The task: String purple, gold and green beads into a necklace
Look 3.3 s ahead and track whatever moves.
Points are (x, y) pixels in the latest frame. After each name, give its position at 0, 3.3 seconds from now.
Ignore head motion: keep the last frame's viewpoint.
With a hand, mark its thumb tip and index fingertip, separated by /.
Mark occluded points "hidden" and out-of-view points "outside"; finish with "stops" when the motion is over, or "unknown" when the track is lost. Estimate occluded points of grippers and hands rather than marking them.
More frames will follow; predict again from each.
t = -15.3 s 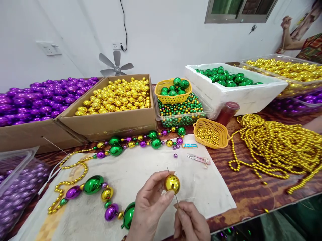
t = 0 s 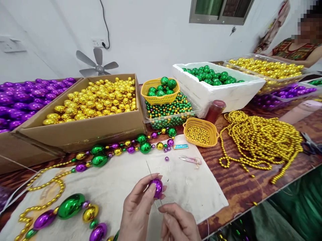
long beading needle: (155, 183) (173, 193)
large purple bead: (156, 188) (171, 191)
left hand: (156, 184)/(158, 176) (157, 162)/(161, 157)
right hand: (165, 214)/(158, 215) (184, 203)/(181, 191)

